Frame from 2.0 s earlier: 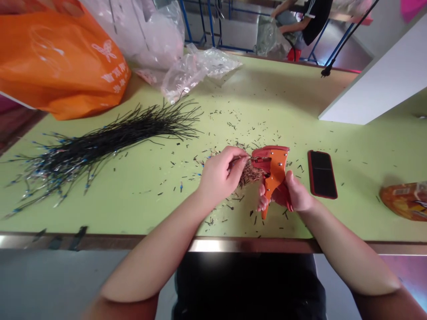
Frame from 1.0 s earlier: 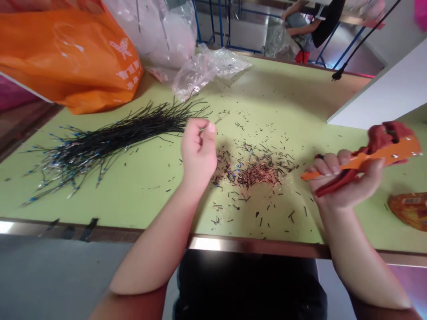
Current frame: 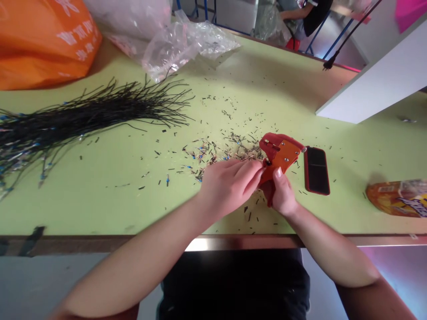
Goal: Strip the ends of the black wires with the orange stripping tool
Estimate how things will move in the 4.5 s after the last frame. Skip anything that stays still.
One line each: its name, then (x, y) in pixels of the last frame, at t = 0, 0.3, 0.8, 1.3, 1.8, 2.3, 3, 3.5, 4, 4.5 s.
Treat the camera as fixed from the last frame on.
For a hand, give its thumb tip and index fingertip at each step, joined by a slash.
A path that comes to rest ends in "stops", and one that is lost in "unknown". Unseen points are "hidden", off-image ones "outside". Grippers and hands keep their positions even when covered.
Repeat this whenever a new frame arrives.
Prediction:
orange wire stripper: (281, 160) (282, 159) (287, 152) (274, 165) (275, 165) (275, 162) (368, 152) (279, 158) stops
short black wire: (264, 164) (265, 166) (257, 153) (251, 148) (250, 147) (247, 145) (205, 107) (256, 157) (262, 160) (262, 160)
left hand: (258, 168)/(257, 173) (259, 170)/(258, 176) (247, 162)/(253, 158) (242, 148)/(245, 152) (231, 148)/(240, 150) (224, 146)/(238, 148) (200, 122)/(209, 122) (248, 160)/(250, 161) (252, 167)/(254, 172) (253, 168)/(254, 173)
right hand: (275, 166)/(259, 171) (275, 165)/(259, 176) (295, 150)/(269, 172) (285, 163)/(260, 188) (285, 164)/(260, 188) (276, 163)/(266, 189) (375, 152)/(331, 162) (282, 164)/(258, 173) (288, 162)/(255, 164) (285, 160)/(259, 160)

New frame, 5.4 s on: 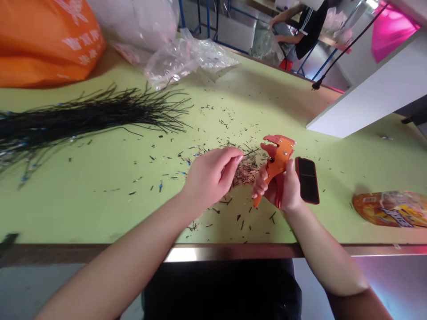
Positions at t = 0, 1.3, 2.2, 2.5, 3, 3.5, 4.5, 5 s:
orange wire stripper: (279, 162) (265, 174) (268, 172) (269, 169) (273, 167) (275, 165) (264, 174) (284, 178)
short black wire: (246, 155) (239, 157) (250, 165) (254, 170) (257, 172) (239, 154) stops
left hand: (236, 160)/(241, 162) (225, 161)/(232, 163) (241, 168)/(243, 169) (246, 174)/(246, 180) (249, 178)/(248, 185) (236, 159)/(236, 156) (228, 160)/(235, 158) (229, 157)/(236, 157)
right hand: (289, 156)/(265, 180) (256, 180)/(257, 199) (275, 179)/(249, 186) (273, 176)/(249, 180) (270, 172)/(256, 195) (287, 162)/(261, 182) (259, 178)/(255, 200) (282, 183)/(259, 196)

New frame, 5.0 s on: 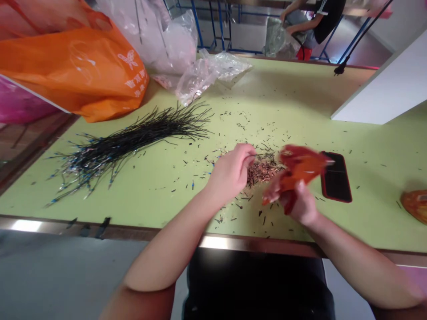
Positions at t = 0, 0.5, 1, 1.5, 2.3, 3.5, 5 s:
orange wire stripper: (300, 172) (295, 161) (287, 167) (285, 169) (284, 169) (280, 173) (281, 167)
short black wire: (257, 155) (251, 153) (257, 154) (262, 156) (258, 155) (256, 157) (269, 166)
left hand: (246, 157)/(252, 156) (252, 156)/(254, 153) (256, 156)/(256, 155) (255, 158)/(259, 160) (250, 157)/(253, 160) (237, 161)/(252, 162) (261, 169)/(266, 169)
right hand: (298, 178)/(277, 191) (302, 160)/(282, 179) (299, 163)/(280, 187) (288, 171)/(276, 192) (288, 170)/(273, 190) (272, 182)/(274, 201) (281, 174)/(262, 180)

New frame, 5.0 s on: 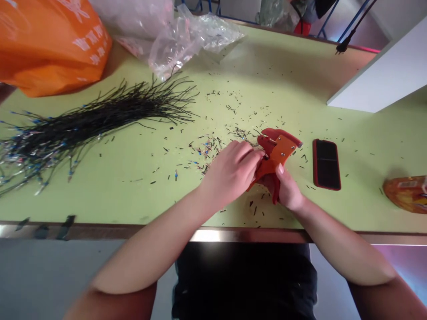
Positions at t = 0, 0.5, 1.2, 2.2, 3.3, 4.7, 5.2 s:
orange wire stripper: (276, 156) (282, 152) (286, 152) (281, 160) (275, 161) (290, 157) (285, 159)
short black wire: (263, 155) (266, 155) (269, 160) (251, 140) (252, 144) (257, 147) (265, 159)
left hand: (254, 158)/(260, 157) (259, 158)/(261, 161) (263, 163)/(267, 166) (243, 140)/(248, 139) (245, 144)/(250, 146) (250, 151)/(256, 149) (257, 163)/(258, 171)
right hand: (277, 163)/(255, 169) (280, 159)/(258, 163) (281, 157)/(261, 163) (295, 156)/(268, 180) (281, 159)/(263, 183) (291, 166)/(265, 170) (279, 169)/(257, 163)

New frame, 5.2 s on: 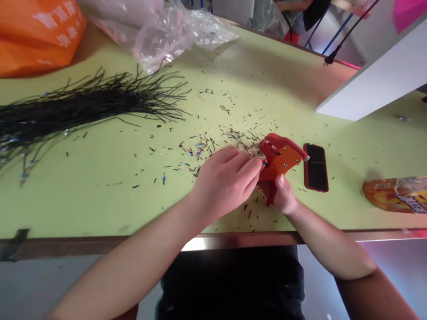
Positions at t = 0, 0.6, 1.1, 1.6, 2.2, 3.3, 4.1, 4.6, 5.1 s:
orange wire stripper: (281, 163) (285, 162) (284, 161) (283, 156) (281, 150) (306, 175) (294, 184) (281, 184) (279, 162)
left hand: (255, 167)/(255, 175) (260, 170)/(257, 180) (261, 173)/(256, 183) (260, 171)/(255, 181) (233, 144)/(233, 145) (252, 167)/(256, 169) (242, 148)/(253, 167) (240, 151)/(252, 172) (136, 146)/(133, 141)
right hand: (276, 173)/(252, 166) (275, 170)/(260, 173) (274, 172)/(256, 169) unknown

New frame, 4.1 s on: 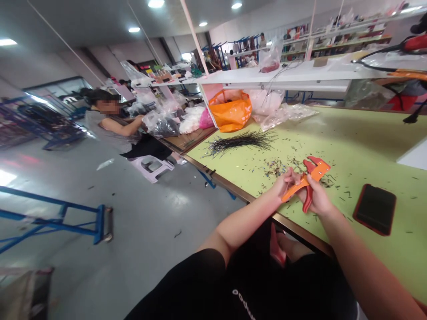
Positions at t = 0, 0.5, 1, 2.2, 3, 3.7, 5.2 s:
long black wire: hidden hidden hidden hidden (231, 111) (264, 159) (282, 175)
left hand: (293, 165)/(297, 177) (292, 167)/(297, 181) (247, 157)/(246, 156) unknown
right hand: (307, 174)/(299, 186) (299, 175)/(295, 186) (306, 171)/(302, 179) (300, 174)/(295, 183) (300, 174)/(297, 180) (308, 171)/(302, 168) (299, 174)/(296, 178)

